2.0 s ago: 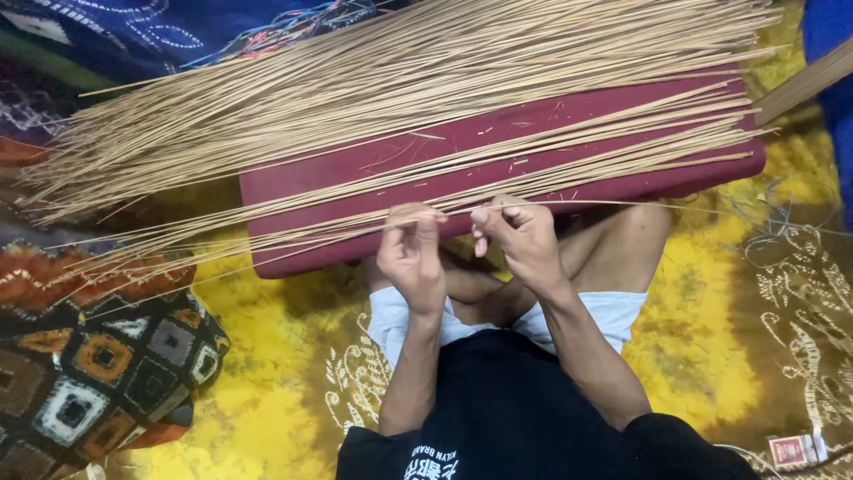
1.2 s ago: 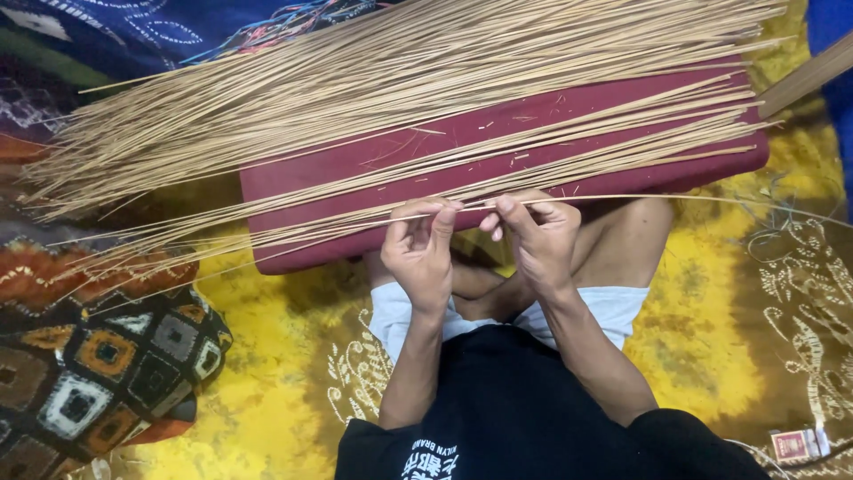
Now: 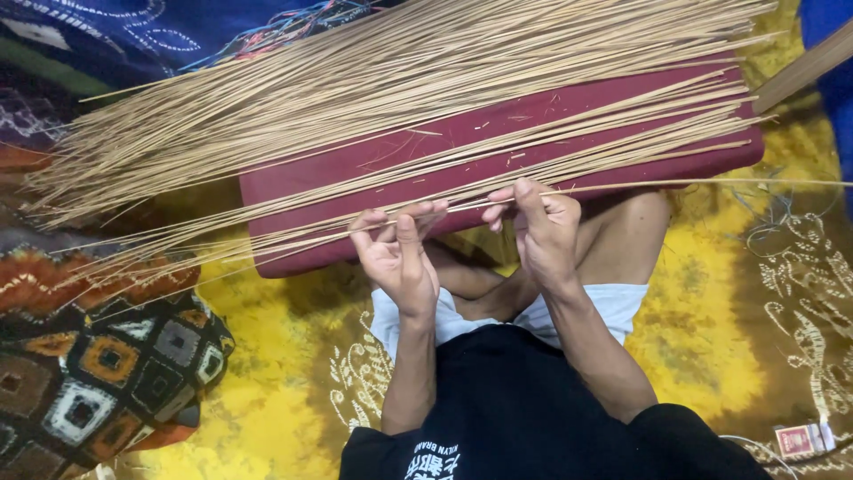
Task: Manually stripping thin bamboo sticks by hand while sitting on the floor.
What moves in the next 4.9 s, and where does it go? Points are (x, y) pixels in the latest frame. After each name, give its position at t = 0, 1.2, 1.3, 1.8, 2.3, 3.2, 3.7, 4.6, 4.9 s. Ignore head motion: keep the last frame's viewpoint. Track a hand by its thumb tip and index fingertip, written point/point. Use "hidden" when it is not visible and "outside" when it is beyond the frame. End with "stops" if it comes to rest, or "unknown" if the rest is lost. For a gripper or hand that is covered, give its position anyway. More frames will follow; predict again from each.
thin bamboo stick: (586, 189) (565, 199) (566, 193) (566, 194) (556, 179) (551, 177) (554, 193) (553, 191) (548, 198)
left hand: (401, 215)/(381, 214) (447, 218)/(436, 222) (453, 222)/(442, 227) (458, 233)/(462, 250) (395, 203)/(393, 206) (392, 209)/(388, 210) (436, 207)/(428, 211) (418, 203)/(409, 200) (437, 203)/(429, 206)
right hand: (521, 181)/(494, 194) (502, 194)/(495, 209) (509, 190)/(498, 208) (512, 187)/(499, 212) (494, 194)/(490, 160) (561, 155)/(534, 147) (478, 201)/(476, 196) (486, 190)/(478, 195) (497, 192)/(479, 195)

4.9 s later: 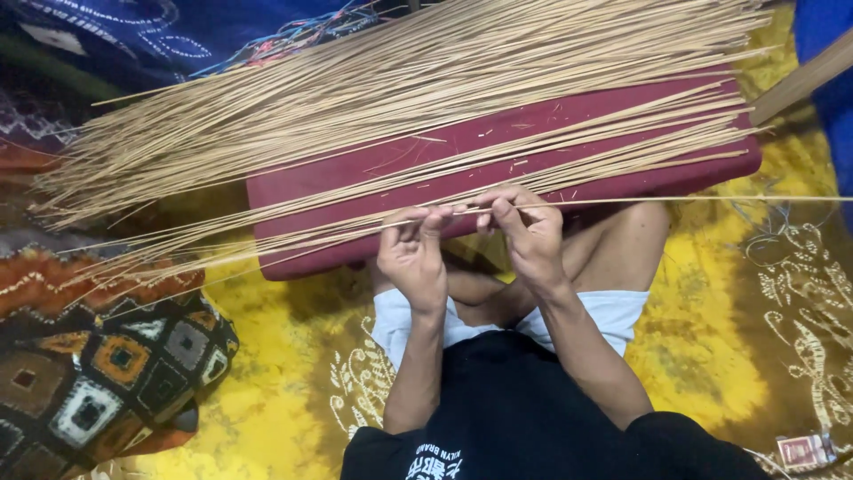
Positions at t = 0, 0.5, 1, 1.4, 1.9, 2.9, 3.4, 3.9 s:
thin bamboo stick: (546, 204) (503, 195) (465, 201) (463, 197) (464, 206) (473, 195) (465, 205) (455, 212)
left hand: (438, 208)/(430, 212) (417, 207)/(423, 208) (407, 203)/(410, 203) (417, 204)/(418, 200) (427, 208)/(398, 196) (421, 200)/(405, 194) (413, 207)/(404, 211) (420, 212)/(414, 215)
right hand: (497, 198)/(478, 202) (515, 178)/(497, 189) (493, 180)/(484, 189) (526, 170)/(511, 180) (508, 191)/(491, 200) (529, 180)/(517, 174) (515, 185)/(501, 191) (497, 194)/(481, 200)

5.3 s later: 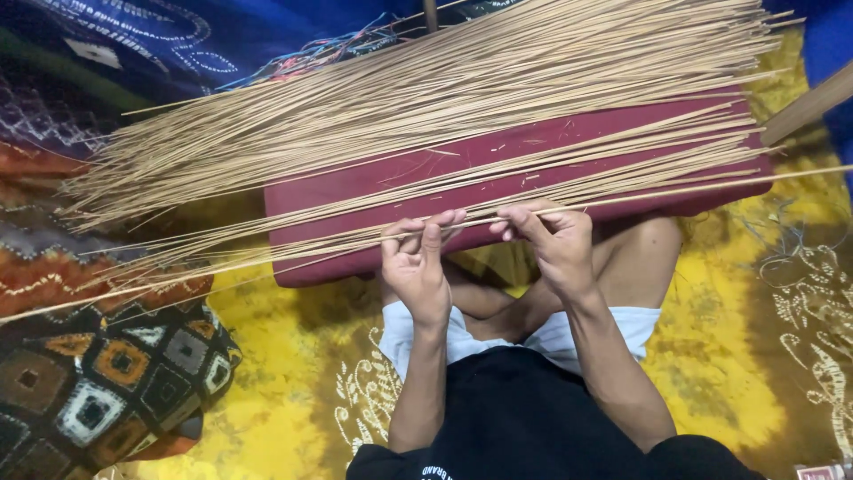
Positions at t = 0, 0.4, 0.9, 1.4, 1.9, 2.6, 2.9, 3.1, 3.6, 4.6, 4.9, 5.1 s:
thin bamboo stick: (467, 224) (464, 227) (466, 225) (464, 226) (457, 216) (459, 222) (459, 224) (460, 223) (461, 226) (453, 226) stops
left hand: (430, 224)/(418, 225) (415, 222)/(409, 226) (414, 223)/(406, 227) (414, 221)/(407, 228) (401, 219)/(399, 226) (405, 219)/(401, 227) (438, 218)/(423, 222) (439, 219)/(426, 229) (436, 218)/(425, 229) (424, 222)/(416, 231) (424, 222)/(414, 231) (415, 222)/(405, 230)
right hand: (512, 209)/(501, 214) (503, 227)/(494, 220) (522, 213)/(504, 216) (495, 221)/(487, 226) (487, 225)/(492, 174) (484, 232)/(484, 202) (503, 204)/(498, 211) (496, 212)/(498, 207) (485, 224)/(481, 215) (494, 227)/(491, 228) (498, 218)/(491, 210) (495, 232)/(497, 202)

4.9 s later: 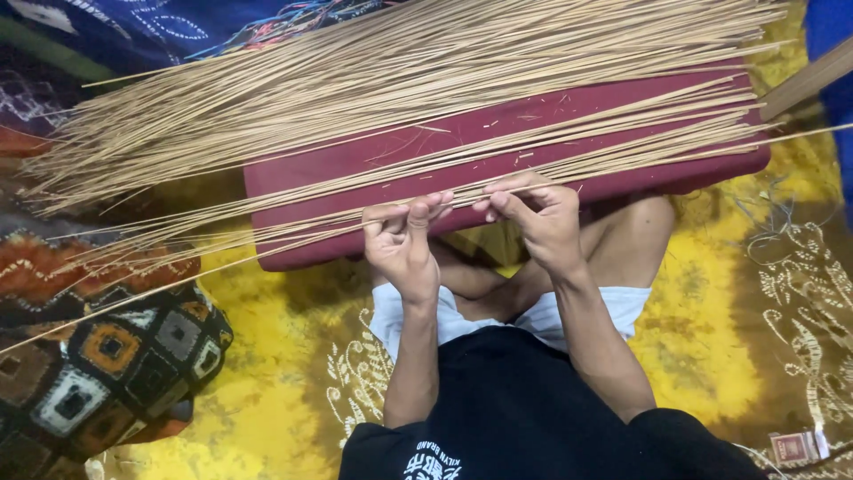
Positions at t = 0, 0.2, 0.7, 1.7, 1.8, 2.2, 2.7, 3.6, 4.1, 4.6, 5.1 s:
thin bamboo stick: (446, 205) (440, 204) (435, 209) (413, 206) (407, 204) (390, 209) (385, 216) (372, 217) (357, 212) (349, 216) (338, 213)
left hand: (416, 201)/(406, 211) (406, 200)/(396, 209) (434, 197)/(414, 198) (444, 189)/(459, 190) (451, 186)/(467, 194) (454, 191)/(457, 186) (432, 199)/(443, 201) (433, 192)/(427, 196) (440, 194)/(439, 195) (434, 194)/(435, 194) (432, 192)/(433, 194)
right hand: (493, 197)/(486, 188) (490, 211)/(492, 179) (511, 190)/(504, 191) (541, 183)/(527, 184) (541, 183)/(526, 183) (533, 180)/(526, 184) (514, 203)/(512, 209) (552, 182)/(536, 183) (534, 180)/(522, 190) (578, 168)/(564, 175) (531, 197)/(525, 191)

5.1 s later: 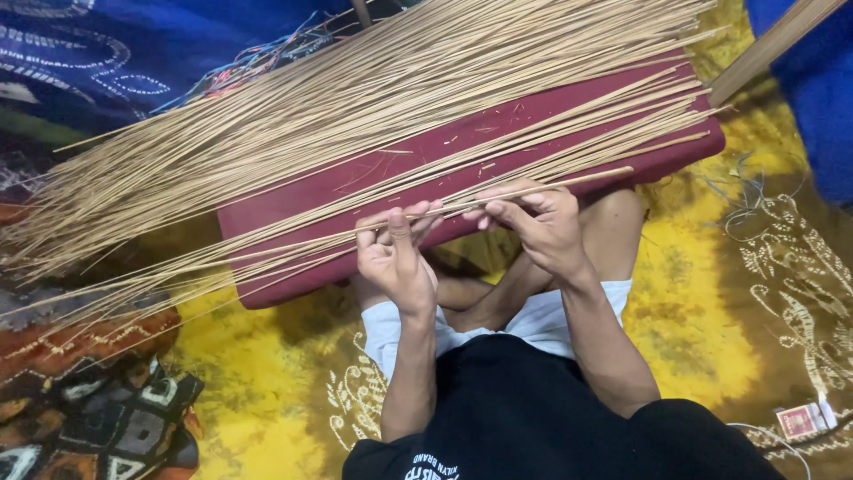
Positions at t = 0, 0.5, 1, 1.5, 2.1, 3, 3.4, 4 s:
thin bamboo stick: (300, 244) (291, 247) (289, 251) (291, 259) (281, 257) (282, 260) (283, 253) (285, 254)
left hand: (390, 213)/(392, 214) (373, 215)/(377, 216) (401, 213)/(395, 218) (409, 214)/(403, 219) (398, 214)/(392, 218) (409, 215)/(403, 219) (398, 214)/(389, 216) (408, 212)/(389, 220)
right hand: (484, 205)/(478, 200) (542, 181)/(510, 180) (524, 180)/(511, 198) (517, 173)/(505, 184) (480, 206)/(476, 211) (485, 197)/(481, 204) (521, 182)/(509, 180) (515, 203)/(506, 190)

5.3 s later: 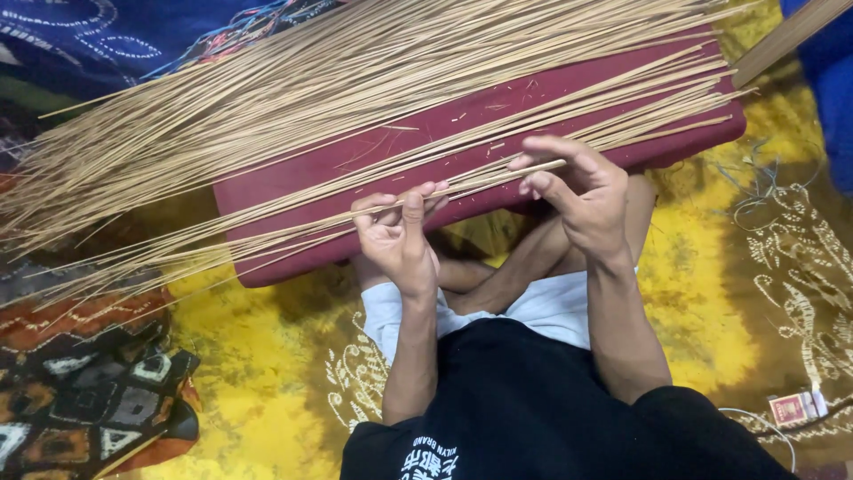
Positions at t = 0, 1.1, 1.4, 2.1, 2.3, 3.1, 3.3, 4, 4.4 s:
thin bamboo stick: (280, 232) (276, 237) (275, 242) (278, 242) (285, 248) stops
left hand: (412, 191)/(390, 201) (409, 196)/(389, 205) (413, 194)/(391, 204) (421, 197)/(400, 208) (444, 201)/(420, 212) (438, 199)/(415, 211) (443, 199)/(422, 210) (422, 203)/(403, 212) (429, 202)/(408, 211)
right hand: (530, 174)/(528, 142) (617, 164)/(529, 161) (539, 162)/(527, 168) (506, 182)/(508, 175) (531, 158)/(522, 183) (525, 179)/(503, 183) (548, 168)/(506, 186) (519, 190)/(492, 182) (519, 187)/(492, 183)

